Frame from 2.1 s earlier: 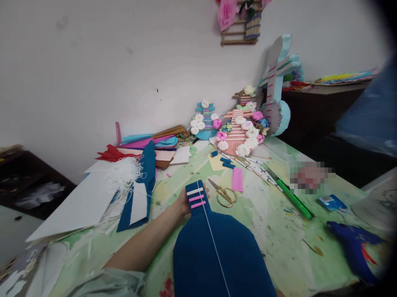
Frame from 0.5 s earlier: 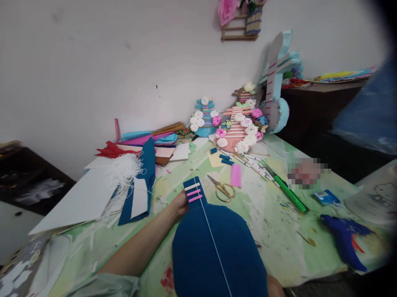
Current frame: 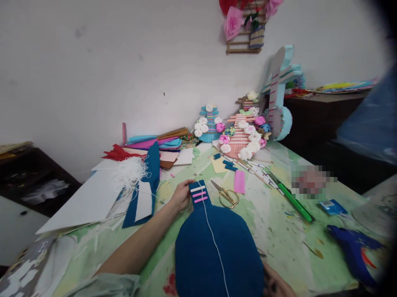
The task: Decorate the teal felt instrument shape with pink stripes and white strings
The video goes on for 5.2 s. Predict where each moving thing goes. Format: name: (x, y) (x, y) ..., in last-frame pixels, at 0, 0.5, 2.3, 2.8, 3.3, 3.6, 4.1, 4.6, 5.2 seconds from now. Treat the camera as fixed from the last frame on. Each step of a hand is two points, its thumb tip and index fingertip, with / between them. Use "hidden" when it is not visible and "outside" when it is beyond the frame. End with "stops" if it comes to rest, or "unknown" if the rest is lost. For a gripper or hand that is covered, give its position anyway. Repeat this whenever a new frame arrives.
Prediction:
bunch of long white strings: (213, 238) (220, 220) (172, 74) (178, 77) (166, 90) (152, 140) (176, 148) (226, 133) (241, 123)
left hand: (198, 184)/(197, 182) (180, 159)/(178, 157) unknown

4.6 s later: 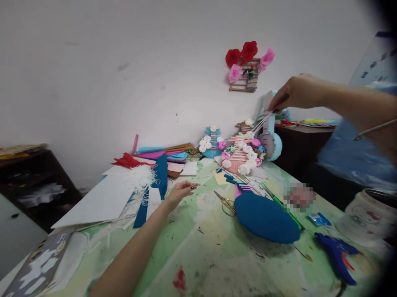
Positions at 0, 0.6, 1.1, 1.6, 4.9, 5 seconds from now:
bunch of long white strings: (233, 148) (244, 142) (253, 139) (218, 146) (242, 114) (244, 114)
left hand: (194, 186)/(192, 187) (192, 189)/(191, 188) (186, 181)/(188, 184) (153, 119)/(159, 124) (197, 180)/(194, 180) (207, 181)/(203, 181)
right hand: (271, 101)/(274, 106) (298, 96)/(290, 93) (311, 87)/(306, 89) unknown

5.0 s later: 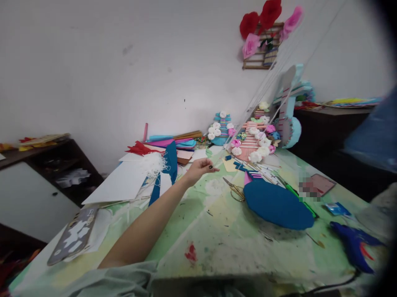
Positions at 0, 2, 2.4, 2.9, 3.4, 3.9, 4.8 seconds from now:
bunch of long white strings: (261, 92) (231, 123) (211, 168) (189, 210) (188, 216) (190, 216) (201, 217)
gold scissors: (234, 190) (234, 190) (234, 190) (234, 190) (236, 192) (227, 176) (244, 192)
left hand: (216, 167)/(212, 167) (251, 46)/(262, 69) (213, 116)/(218, 129) (193, 161)/(197, 164) (193, 172)/(198, 177) (193, 170)/(195, 175) (207, 171)/(209, 176)

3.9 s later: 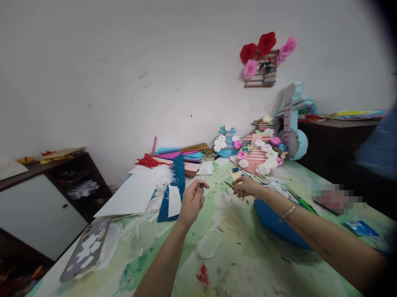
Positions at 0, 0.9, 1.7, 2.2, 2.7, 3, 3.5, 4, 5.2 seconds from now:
bunch of long white strings: (203, 231) (214, 233) (215, 234) (215, 234) (202, 162) (201, 140) (208, 140) (207, 137) (209, 124)
gold scissors: (237, 190) (258, 206) (251, 192) (255, 191) (254, 204) (237, 217) (224, 217) (221, 228) (236, 198)
left hand: (206, 184)/(207, 188) (218, 184)/(220, 189) (227, 193)/(229, 200) (229, 195)/(230, 200) (209, 123)/(206, 130) (207, 86)/(208, 95) (217, 86)/(218, 94) (212, 74)/(212, 83) (204, 68)/(208, 60)
right hand: (233, 191)/(233, 189) (263, 194)/(246, 206) (252, 186)/(245, 197) (254, 182)/(242, 197) (262, 187)/(241, 210) (242, 198)/(222, 219) (228, 202)/(205, 211) (223, 219)/(199, 230) (239, 191)/(226, 188)

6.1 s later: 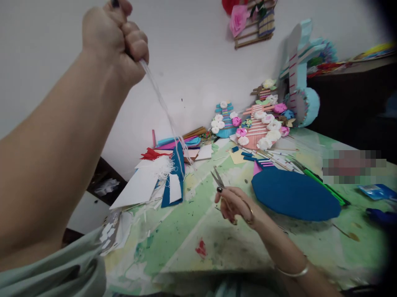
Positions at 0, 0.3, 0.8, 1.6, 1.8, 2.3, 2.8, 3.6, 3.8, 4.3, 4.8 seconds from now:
bunch of long white strings: (161, 101) (167, 96) (175, 104) (177, 103) (177, 103) (177, 102) (174, 102) (155, 109) (153, 117) (187, 155) (220, 181)
gold scissors: (225, 192) (226, 189) (217, 178) (212, 177) (217, 177) (209, 174) (210, 176) (219, 170) (218, 169) (224, 178) (224, 178)
left hand: (131, 18)/(123, 7) (145, 16)/(137, 7) (156, 27)/(148, 17) (155, 27)/(153, 20) (155, 29)/(154, 21) (156, 28)/(155, 20) (151, 25)/(150, 18) (134, 43)/(130, 41) (134, 57)/(129, 54) (175, 111)/(174, 113) (208, 142)/(212, 143)
right hand: (219, 187)/(217, 201) (221, 196)/(231, 193) (212, 187)/(226, 180) (207, 189)/(220, 180) (213, 190)/(224, 180) (204, 188)/(217, 177) (205, 192)/(217, 179) (223, 174)/(223, 170) (222, 172)/(221, 169) (183, 170)/(184, 168) (226, 201)/(227, 212)

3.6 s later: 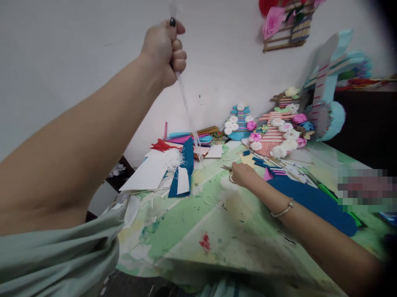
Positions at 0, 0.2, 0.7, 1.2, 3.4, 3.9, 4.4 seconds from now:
bunch of long white strings: (185, 101) (181, 108) (204, 150) (231, 181) (244, 222) stops
gold scissors: (231, 171) (229, 170) (234, 179) stops
left hand: (181, 34)/(179, 31) (177, 47)/(176, 44) (203, 105)/(202, 108) (224, 141)/(227, 143) (190, 171)/(193, 168) (206, 181)/(210, 179) (225, 181)/(221, 181)
right hand: (235, 175)/(234, 171) (233, 173)/(232, 169) (203, 164)/(202, 162) (242, 200)/(239, 212) unknown

